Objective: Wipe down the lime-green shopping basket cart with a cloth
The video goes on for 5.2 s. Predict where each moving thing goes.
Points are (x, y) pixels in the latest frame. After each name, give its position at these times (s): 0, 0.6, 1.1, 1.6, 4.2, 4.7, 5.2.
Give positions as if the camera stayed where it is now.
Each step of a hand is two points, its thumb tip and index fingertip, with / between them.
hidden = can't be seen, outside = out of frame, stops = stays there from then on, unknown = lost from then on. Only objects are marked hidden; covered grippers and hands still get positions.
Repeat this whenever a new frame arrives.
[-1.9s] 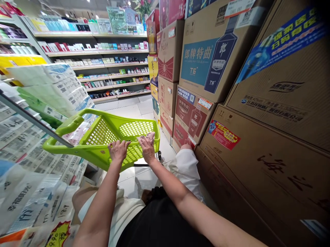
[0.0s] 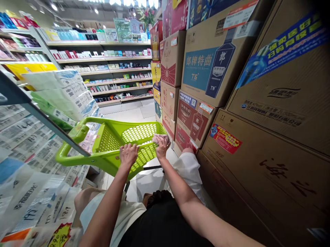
pale pink cloth: (161, 140) (162, 138) (161, 139) (160, 141) (164, 152) (162, 146) (159, 138)
left hand: (137, 146)/(135, 148) (129, 144)/(127, 150) (129, 144)/(126, 151) (129, 144)/(127, 151) (130, 147)/(126, 151) (130, 145)/(126, 152) (134, 145)/(132, 151)
right hand: (159, 147)/(156, 138) (157, 144)/(155, 136) (157, 146)/(156, 136) (156, 147)/(158, 136) (158, 148)/(162, 142) (158, 146)/(163, 139) (155, 143)/(153, 135)

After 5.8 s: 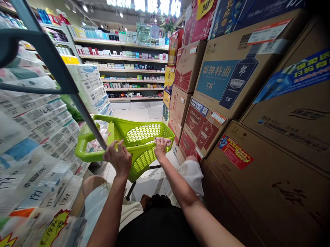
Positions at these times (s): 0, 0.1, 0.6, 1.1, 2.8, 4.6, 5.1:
lime-green shopping basket cart: (131, 140) (131, 140) (133, 138) (134, 139) (137, 137) stops
pale pink cloth: (163, 141) (150, 145) (147, 142) (139, 147) (139, 152) (163, 149) (170, 141)
left hand: (124, 147)/(123, 143) (115, 149)/(108, 143) (112, 151)/(106, 143) (117, 145)/(116, 141) (131, 150)/(132, 141) (130, 152)/(133, 143) (130, 153)/(134, 144)
right hand: (156, 148)/(151, 140) (151, 150)/(146, 141) (138, 151)/(132, 143) (138, 152)/(136, 144) (132, 162)/(130, 155) (162, 149)/(165, 145) unknown

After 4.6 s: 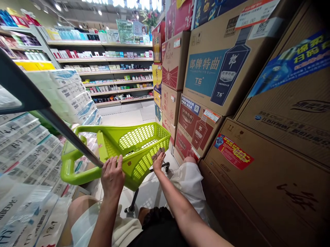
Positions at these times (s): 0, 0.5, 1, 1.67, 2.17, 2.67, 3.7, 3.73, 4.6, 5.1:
lime-green shopping basket cart: (126, 149) (127, 149) (126, 149) (123, 152) (122, 152) (126, 153) (129, 155) (131, 154) (130, 151) (130, 147)
pale pink cloth: (159, 154) (164, 144) (170, 135) (157, 143) (142, 152) (116, 153) (117, 155) (119, 155) (140, 165) (144, 165)
left hand: (119, 167)/(122, 156) (118, 169)/(123, 157) (121, 170)/(125, 158) (89, 172)/(91, 169) (99, 170)/(102, 166) (102, 176)/(102, 167) (107, 172)/(108, 166) (106, 171)/(107, 164) (101, 159)/(113, 167) (122, 156)/(127, 163)

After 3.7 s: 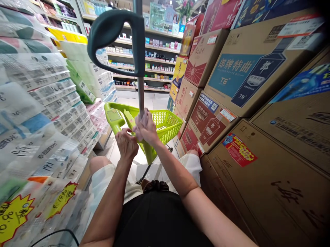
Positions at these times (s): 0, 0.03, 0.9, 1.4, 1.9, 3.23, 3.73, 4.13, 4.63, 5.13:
lime-green shopping basket cart: (151, 128) (152, 127) (150, 125) (151, 122) (151, 120) (146, 124) stops
pale pink cloth: (141, 125) (142, 125) (153, 142) (155, 142) (158, 143) (164, 133) (173, 132) (170, 130) (161, 130) (163, 129)
left hand: (133, 135)/(132, 132) (132, 134)/(132, 130) (129, 125)/(134, 134) (144, 127)/(145, 134) (146, 127)/(147, 134) (132, 119)/(132, 116) (138, 121)/(138, 121) (143, 122)/(141, 121) stops
right hand: (136, 119)/(140, 109) (137, 122)/(140, 112) (140, 144)/(143, 139) unknown

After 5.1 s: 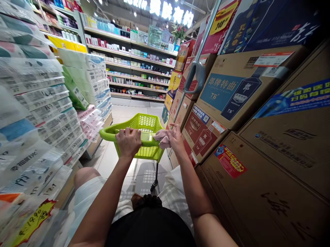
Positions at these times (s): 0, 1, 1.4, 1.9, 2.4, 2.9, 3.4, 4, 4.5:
lime-green shopping basket cart: (142, 134) (145, 133) (148, 133) (150, 134) (150, 133) (149, 134) (146, 130) stops
pale pink cloth: (159, 139) (162, 137) (169, 140) (173, 137) (166, 136) (153, 130) (150, 134) (168, 139) (171, 132)
left hand: (140, 132)/(138, 132) (141, 130)/(139, 131) (144, 131)/(142, 131) (137, 130)/(135, 133) (143, 133)/(141, 138) (139, 133)/(138, 143) (141, 135)/(140, 143) (143, 135)/(142, 143) (149, 137)/(149, 142)

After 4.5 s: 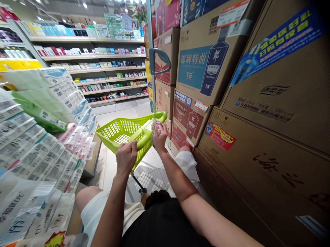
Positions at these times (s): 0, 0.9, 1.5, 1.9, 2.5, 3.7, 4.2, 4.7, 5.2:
lime-green shopping basket cart: (129, 136) (119, 142) stops
pale pink cloth: (156, 128) (148, 124) (155, 125) (151, 147) (155, 139) (152, 146) (151, 152) (151, 155) (148, 162)
left hand: (132, 142)/(135, 145) (131, 141)/(135, 142) (134, 140)/(137, 145) (135, 140)/(139, 144) (127, 142)/(129, 151) (136, 142)/(140, 145) stops
right hand: (154, 129)/(151, 126) (140, 136)/(147, 136) (155, 124)/(153, 124) (157, 133)/(159, 129) (147, 146)/(147, 137) (151, 149)/(154, 142) (150, 156)/(154, 147) (149, 155)/(152, 149) (146, 152)/(151, 150)

